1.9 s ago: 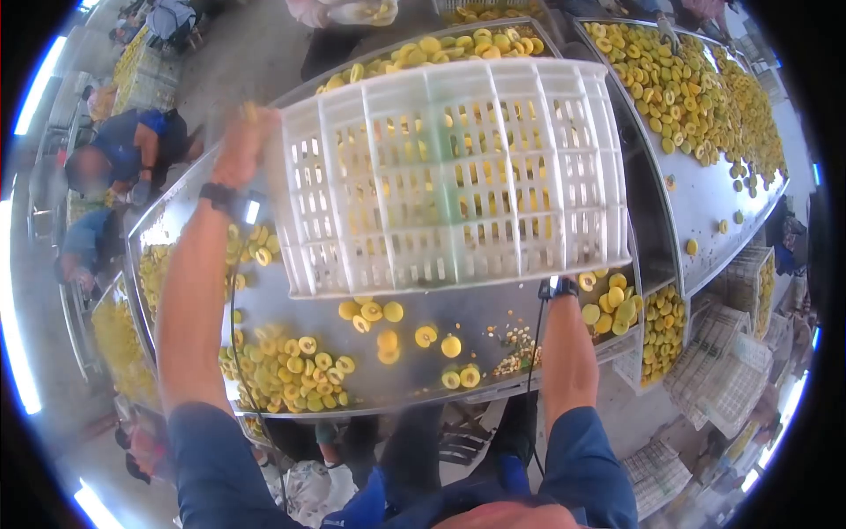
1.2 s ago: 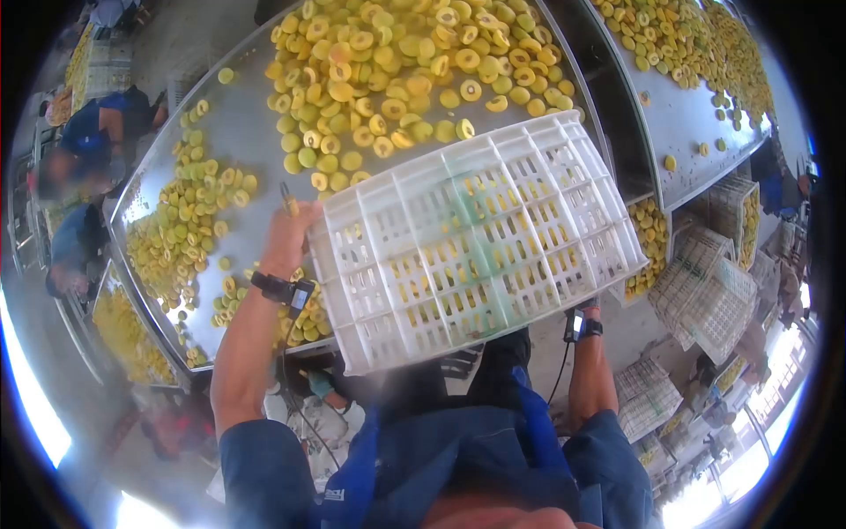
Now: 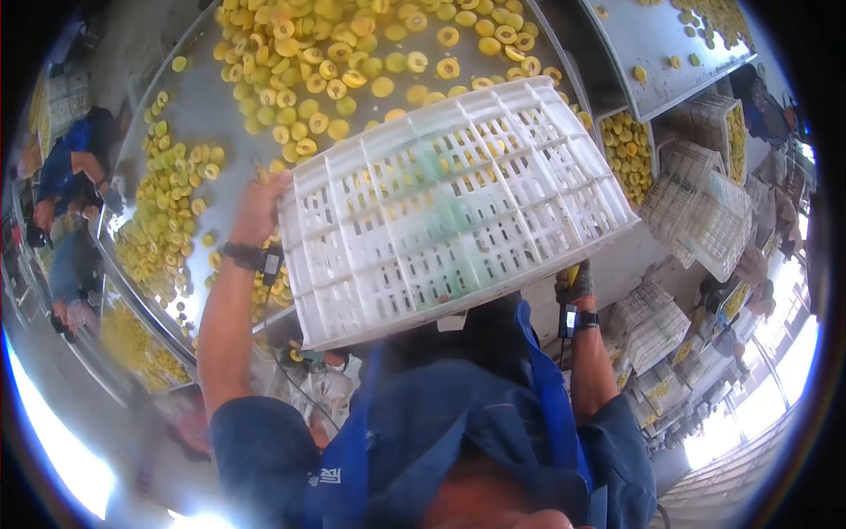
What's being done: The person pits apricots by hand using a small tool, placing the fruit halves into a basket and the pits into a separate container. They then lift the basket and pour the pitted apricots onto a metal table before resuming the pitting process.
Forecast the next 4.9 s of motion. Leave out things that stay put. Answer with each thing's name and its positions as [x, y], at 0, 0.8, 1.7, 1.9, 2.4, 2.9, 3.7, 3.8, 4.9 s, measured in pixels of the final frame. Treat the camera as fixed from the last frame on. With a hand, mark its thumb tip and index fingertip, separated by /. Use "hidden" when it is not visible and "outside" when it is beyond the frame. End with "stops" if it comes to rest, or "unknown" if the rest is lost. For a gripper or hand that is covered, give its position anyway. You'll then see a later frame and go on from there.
white plastic crate: [449, 212] [539, 208] [732, 266] [735, 252] [708, 207] [724, 208] stops
wooden-handled pitting tool: [263, 175] [781, 375] hidden hidden [683, 272] [615, 240] [446, 346] [442, 337] [389, 219]
small dark slatted stool: [453, 290] [453, 290] [453, 290] [453, 290] [453, 290] [453, 290] [453, 290] [453, 290] [472, 283]
yellow apricot half: [571, 275] hidden [700, 358] [718, 345] [694, 314] [671, 288] hidden hidden hidden
left hand: [285, 172]/[295, 181] [757, 361]/[758, 366] [755, 281]/[753, 280] [732, 260]/[733, 264] [694, 265]/[691, 259] [617, 250]/[615, 252] [442, 356]/[439, 357] [433, 372]/[430, 374] [410, 205]/[408, 203]
right hand: [585, 251]/[567, 258] [597, 291]/[585, 290] [705, 365]/[705, 350] [727, 348]/[724, 343] [719, 290]/[714, 296] [678, 285]/[677, 279] [560, 341]/[556, 337] [559, 357]/[555, 355] [512, 273]/[510, 274]

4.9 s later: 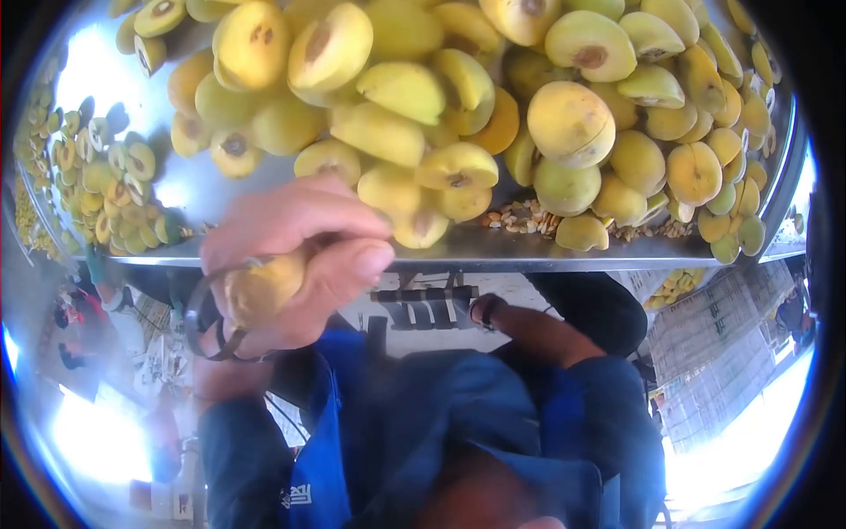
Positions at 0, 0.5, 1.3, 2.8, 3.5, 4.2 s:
wooden-handled pitting tool: [251, 298] [324, 389] [451, 418] [505, 374] [513, 383] [522, 382]
small dark slatted stool: [423, 304] [426, 270] hidden hidden hidden hidden
yellow apricot half: hidden hidden [501, 418] [533, 362] [544, 372] [548, 366]
left hand: [382, 252]/[375, 231] [405, 357]/[400, 342] [457, 420]/[450, 410] [502, 381]/[501, 371] [512, 389]/[507, 379] [528, 384]/[511, 382]
right hand: [488, 327]/[484, 322] [452, 289]/[447, 277] [488, 421]/[512, 419] [539, 366]/[571, 370] [542, 379]/[568, 367] [554, 367]/[559, 365]

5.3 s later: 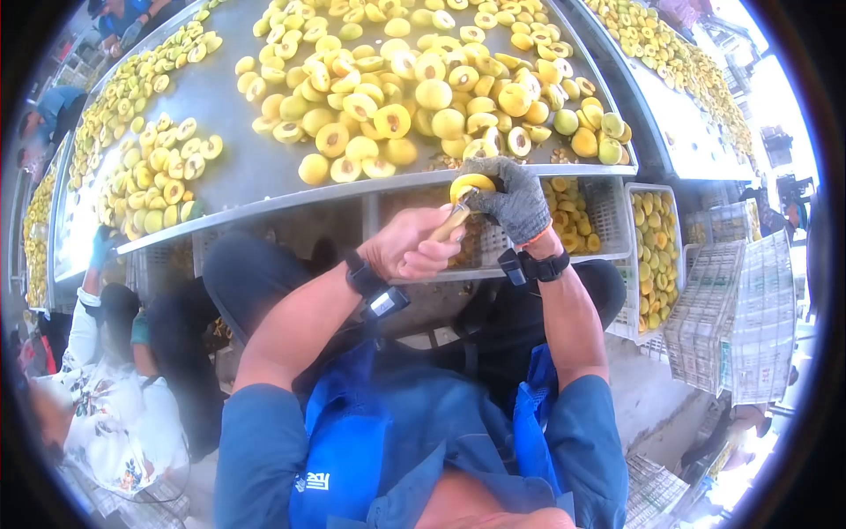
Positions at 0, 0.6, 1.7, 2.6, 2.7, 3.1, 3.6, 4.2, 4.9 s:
wooden-handled pitting tool: [451, 222] [445, 241] [459, 199] [455, 204] [454, 203] [451, 205] [458, 219] [466, 213] [463, 226]
yellow apricot half: [472, 188] [569, 209] hidden hidden hidden hidden hidden hidden hidden
yellow apricot half: hidden hidden [488, 161] [474, 173] [472, 175] [463, 181] [468, 180] [474, 178] [479, 191]
left hand: [447, 205]/[454, 237] [448, 249]/[425, 247] [457, 208]/[459, 231] [453, 205]/[462, 233] [452, 205]/[461, 232] [449, 207]/[460, 235] [455, 204]/[471, 232] [466, 202]/[469, 235] [464, 210]/[465, 242]
right hand: [467, 199]/[469, 170] [575, 192]/[586, 181] [489, 172]/[492, 138] [473, 184]/[478, 154] [470, 186]/[475, 156] [463, 190]/[476, 161] [468, 190]/[477, 157] [474, 189]/[482, 156] [479, 202]/[470, 173]

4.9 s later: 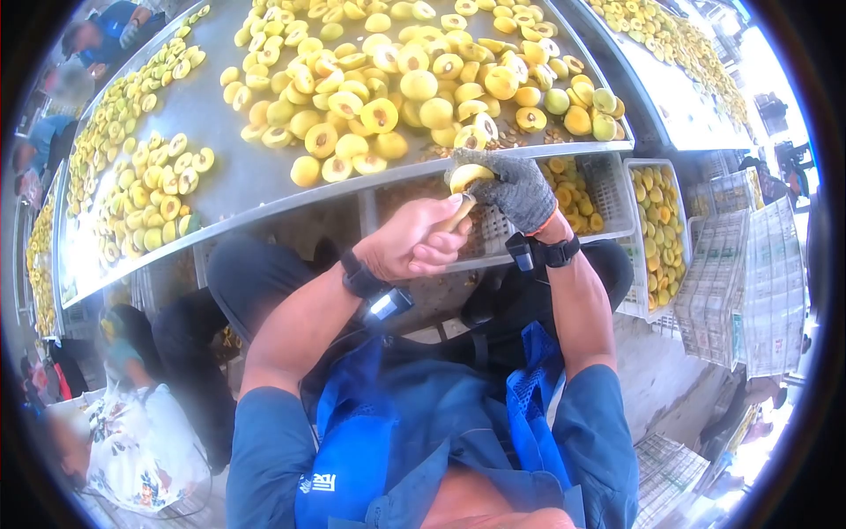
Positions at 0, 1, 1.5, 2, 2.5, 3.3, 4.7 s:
wooden-handled pitting tool: [457, 214] [456, 226] [454, 227] [456, 229] [427, 213] [449, 226] [421, 149]
yellow apricot half: [471, 177] [474, 195] [473, 192] [477, 193] [515, 196] hidden hidden
left hand: [457, 198]/[461, 230] [457, 209]/[457, 243] [453, 209]/[454, 241] [456, 210]/[455, 245] [431, 217]/[418, 226] [458, 238]/[436, 234] [450, 152]/[446, 170]
right hand: [472, 189]/[460, 160] [478, 200]/[468, 171] [470, 209]/[465, 174] [471, 210]/[465, 175] [505, 199]/[502, 186] [588, 168]/[599, 157] [453, 194]/[456, 125]

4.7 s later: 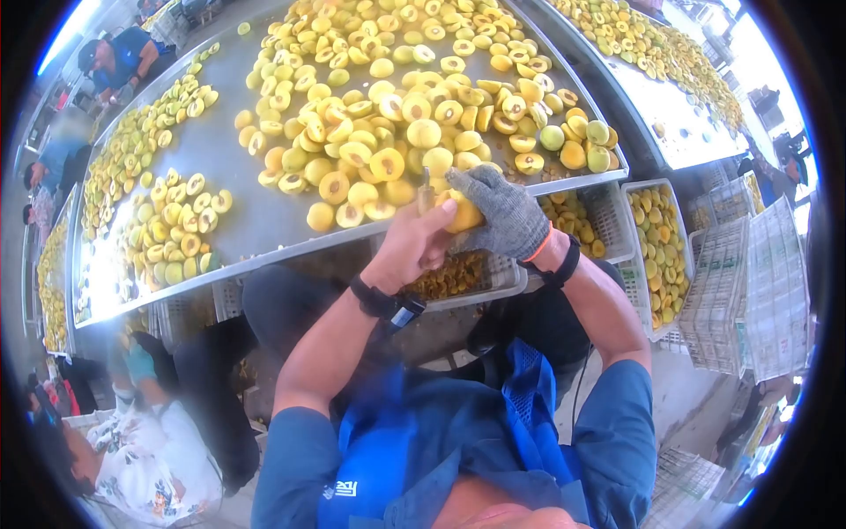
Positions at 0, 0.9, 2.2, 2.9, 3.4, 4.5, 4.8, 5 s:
wooden-handled pitting tool: [426, 201] [376, 184] [442, 226] [450, 241] [449, 257] [448, 264] [440, 250] [447, 240]
yellow apricot half: [459, 210] [407, 193] [451, 207] [456, 215] [462, 226] hidden hidden hidden
yellow apricot half: hidden [470, 183] [470, 183] [470, 183] [470, 183] [470, 183] [467, 175] [474, 200]
left hand: [451, 203]/[448, 219] [378, 176]/[413, 190] [443, 232]/[440, 250] [454, 242]/[462, 268] [448, 247]/[454, 274] [450, 273]/[431, 273] [446, 257]/[432, 263] [448, 249]/[450, 265]
right hand: [455, 240]/[455, 178] [473, 166]/[496, 126] [456, 216]/[466, 186] [465, 222]/[457, 195] [469, 233]/[454, 205] [481, 188]/[489, 171] [463, 181]/[476, 170] [473, 202]/[481, 182]

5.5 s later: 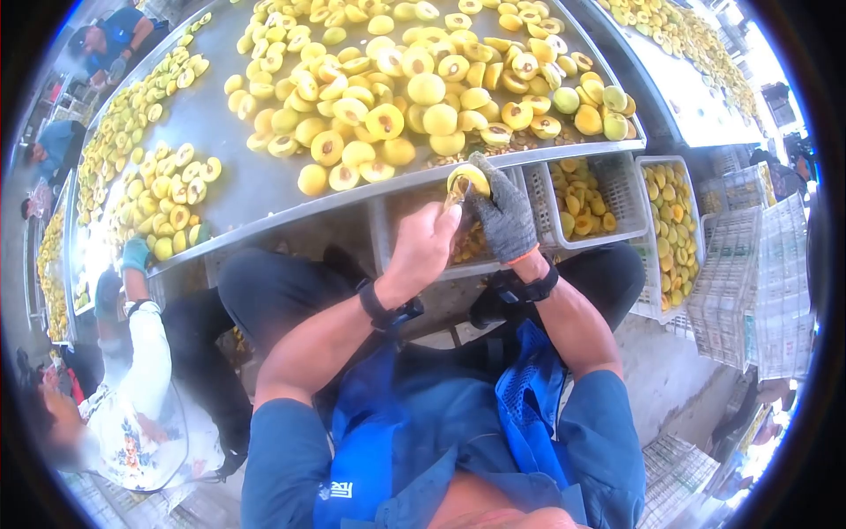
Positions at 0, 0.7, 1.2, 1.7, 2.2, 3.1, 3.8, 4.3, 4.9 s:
wooden-handled pitting tool: [452, 202] [457, 207] [468, 215] [476, 232] [466, 236] [459, 225] [477, 191] [476, 194] [481, 197]
yellow apricot half: [468, 181] [473, 181] [479, 190] [484, 198] [499, 192] hidden hidden hidden hidden
yellow apricot half: [545, 127] [545, 127] [545, 127] [545, 127] [545, 127] [540, 130] [498, 161] [488, 170] [494, 174]
left hand: [455, 211]/[454, 233] [464, 213]/[461, 241] [472, 217]/[474, 246] [479, 222]/[477, 257] [466, 220]/[464, 259] [461, 237]/[440, 236] [479, 199]/[480, 226] [477, 199]/[482, 229] [485, 206]/[479, 229]
right hand: [472, 195]/[476, 160] [477, 191]/[478, 153] [482, 201]/[474, 162] [490, 205]/[479, 174] [492, 212]/[487, 179] [543, 130]/[546, 119] [503, 178]/[509, 143] [492, 184]/[505, 144] [501, 184]/[505, 146]

